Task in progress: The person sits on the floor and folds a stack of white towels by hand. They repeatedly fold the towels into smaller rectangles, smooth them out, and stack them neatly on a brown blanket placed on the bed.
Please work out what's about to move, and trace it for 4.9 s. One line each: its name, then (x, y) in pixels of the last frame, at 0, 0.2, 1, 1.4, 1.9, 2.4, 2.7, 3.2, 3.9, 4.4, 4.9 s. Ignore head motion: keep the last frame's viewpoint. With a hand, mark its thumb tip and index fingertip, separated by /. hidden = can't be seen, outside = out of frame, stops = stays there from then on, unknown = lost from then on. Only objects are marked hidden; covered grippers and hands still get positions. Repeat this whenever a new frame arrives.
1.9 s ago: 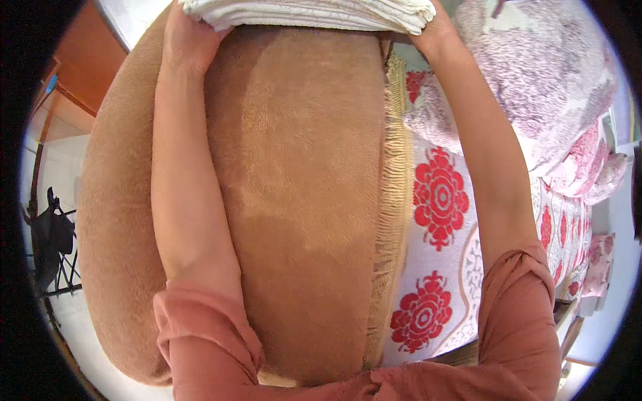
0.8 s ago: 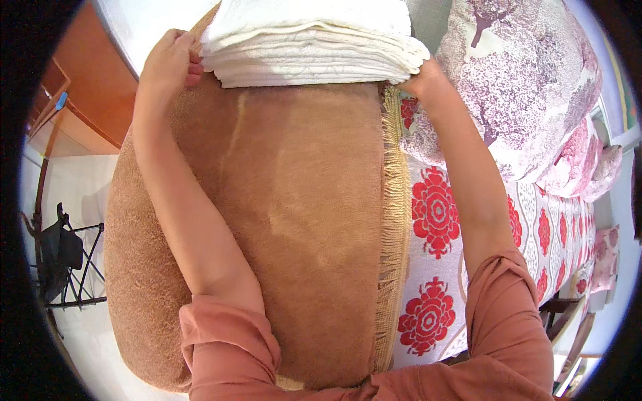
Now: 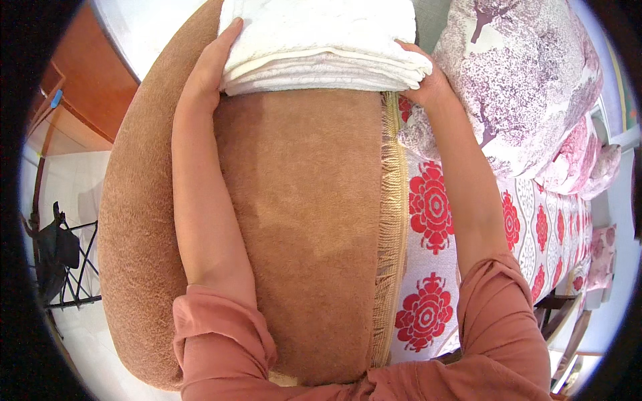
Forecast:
stack of folded white towels: (321, 42) (319, 44) (279, 29) (271, 32) (304, 52) (290, 49) (322, 45) (297, 45) (311, 60) (306, 53) (286, 47)
left hand: (242, 23)/(235, 41) (236, 22)/(237, 38) outside/(210, 7) (236, 8)/(233, 21) (335, 80)/(276, 74) (208, 75)/(229, 83) (214, 74)/(243, 80) (226, 68)/(222, 73) (258, 53)/(238, 30) (293, 75)/(280, 31) (296, 82)/(314, 47)
right hand: (399, 40)/(384, 42) (403, 43)/(384, 45) (372, 9)/(355, 4) (372, 31)/(357, 27) outside/(337, 3) (375, 33)/(340, 41) (392, 48)/(367, 45) (361, 28)/(335, 37) outside (377, 37)/(377, 29) (370, 116)/(368, 111)

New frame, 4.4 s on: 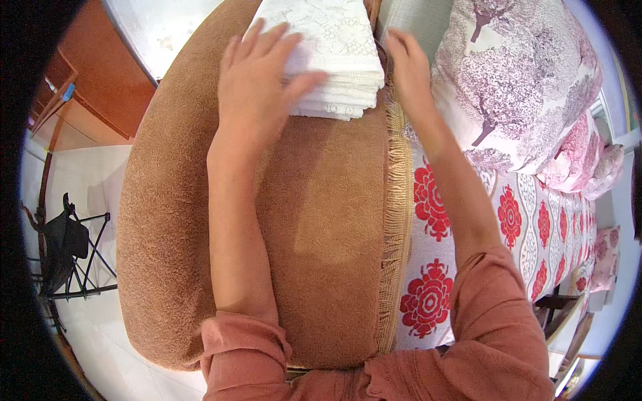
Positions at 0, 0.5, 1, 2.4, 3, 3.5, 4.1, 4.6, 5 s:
stack of folded white towels: (321, 52) (305, 47) (307, 51) (311, 58) (296, 51) (291, 45) stops
left hand: (311, 71)/(299, 31) (313, 78)/(330, 47) (326, 105)/(345, 56) (262, 55)/(259, 41) (211, 59)/(214, 65) (259, 167)/(236, 140) (302, 225)/(282, 192) (437, 289)/(440, 263) (417, 302)/(416, 279)
right hand: (386, 38)/(386, 31) (379, 111)/(378, 107) (364, 115)/(352, 112) (369, 54)/(371, 45) (394, 196)/(396, 178) (392, 192)/(392, 181) (415, 272)/(417, 267) (424, 336)/(437, 316) (457, 310)/(477, 290)

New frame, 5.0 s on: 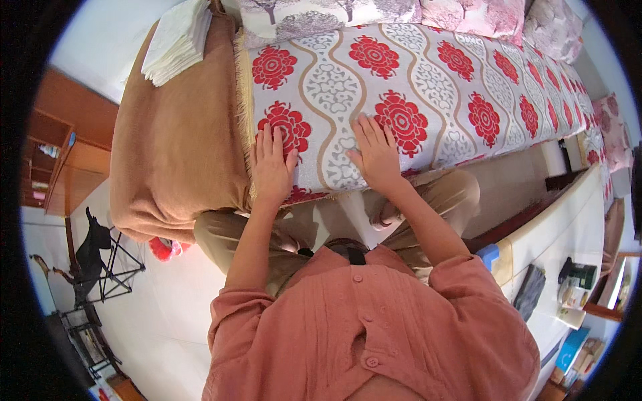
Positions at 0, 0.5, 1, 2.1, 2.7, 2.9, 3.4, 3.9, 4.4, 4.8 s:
stack of folded white towels: (178, 42) (178, 42) (178, 42) (174, 43) (185, 149) (197, 155) (348, 90) (371, 95) (365, 91) (367, 89)
left hand: (295, 151)/(276, 127) (175, 172)/(159, 165) (159, 145)/(151, 141) (162, 52)/(167, 56) (145, 217)/(158, 200) (155, 224)/(168, 209) (267, 111)/(274, 110) (410, 122)/(413, 103) (413, 119)/(414, 108) (420, 100)/(422, 93)
right hand: (350, 154)/(357, 124) (354, 181)/(355, 149) (303, 124)/(303, 120) (277, 121)/(278, 117) (262, 90)/(239, 108) (265, 94)/(252, 99) (418, 86)/(404, 84) (437, 100)/(432, 103) (432, 118)/(428, 119) (426, 120)/(424, 125)

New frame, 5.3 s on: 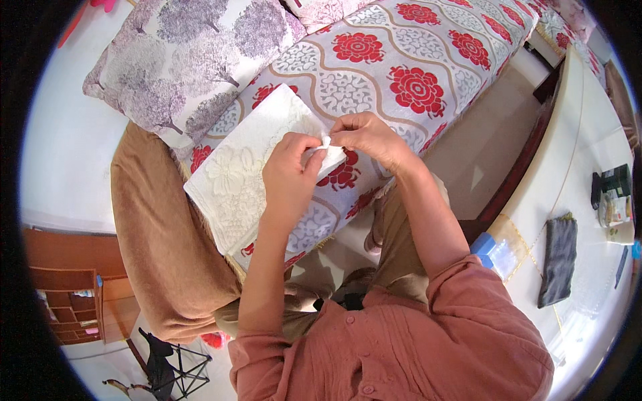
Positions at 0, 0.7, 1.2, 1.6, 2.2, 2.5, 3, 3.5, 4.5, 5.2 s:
stack of folded white towels: (257, 166) (265, 153) (262, 164) stops
left hand: (321, 152)/(315, 145) (231, 88)/(230, 87) (349, 161)/(358, 138) unknown
right hand: (333, 140)/(332, 144) (281, 107)/(277, 100) (336, 73)/(333, 68) (328, 77)/(324, 74) (324, 86)/(321, 85) (324, 91)/(320, 88) (338, 120)/(336, 115) (340, 118)/(341, 116) (337, 137)/(342, 133) (332, 136)/(338, 132)

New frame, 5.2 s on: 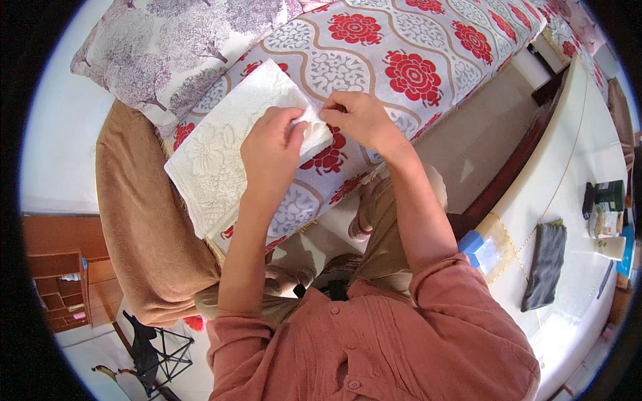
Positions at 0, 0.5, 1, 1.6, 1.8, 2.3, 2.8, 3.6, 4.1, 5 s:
left hand: (301, 124)/(297, 113) (309, 125)/(308, 115) (269, 104)/(265, 84) (278, 108)/(271, 92) (318, 137)/(311, 115) (294, 125)/(288, 107) (282, 118)/(273, 100) (268, 109)/(259, 90) (307, 135)/(312, 116) (277, 115)/(261, 95)
right hand: (320, 116)/(327, 112) (324, 120)/(326, 113) (334, 117)/(338, 114) (321, 122)/(324, 119) (320, 119)/(323, 120) (313, 124)/(323, 119) (310, 122)/(307, 123) (314, 84)/(303, 94) (318, 70)/(303, 84) (319, 75)/(307, 99)

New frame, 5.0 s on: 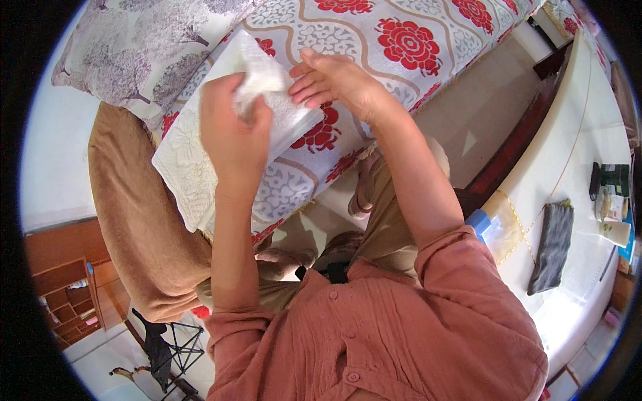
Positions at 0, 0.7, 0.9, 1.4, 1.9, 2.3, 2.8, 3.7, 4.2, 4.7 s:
left hand: (260, 96)/(240, 76) (237, 177)/(210, 137) (238, 176)/(212, 136) (270, 134)/(270, 98) (239, 111)/(226, 92) (240, 105)/(223, 86) (230, 96)/(214, 82) (291, 123)/(277, 89) (252, 131)/(237, 102) (249, 85)/(235, 78)
right hand: (305, 48)/(294, 75) (283, 96)/(286, 72) (286, 94)/(291, 73) (285, 79)/(287, 72) (310, 52)/(304, 58) (289, 103)/(296, 92) (285, 107)/(279, 109) (309, 59)/(303, 55) (298, 79)/(311, 70) (310, 82)/(301, 84)

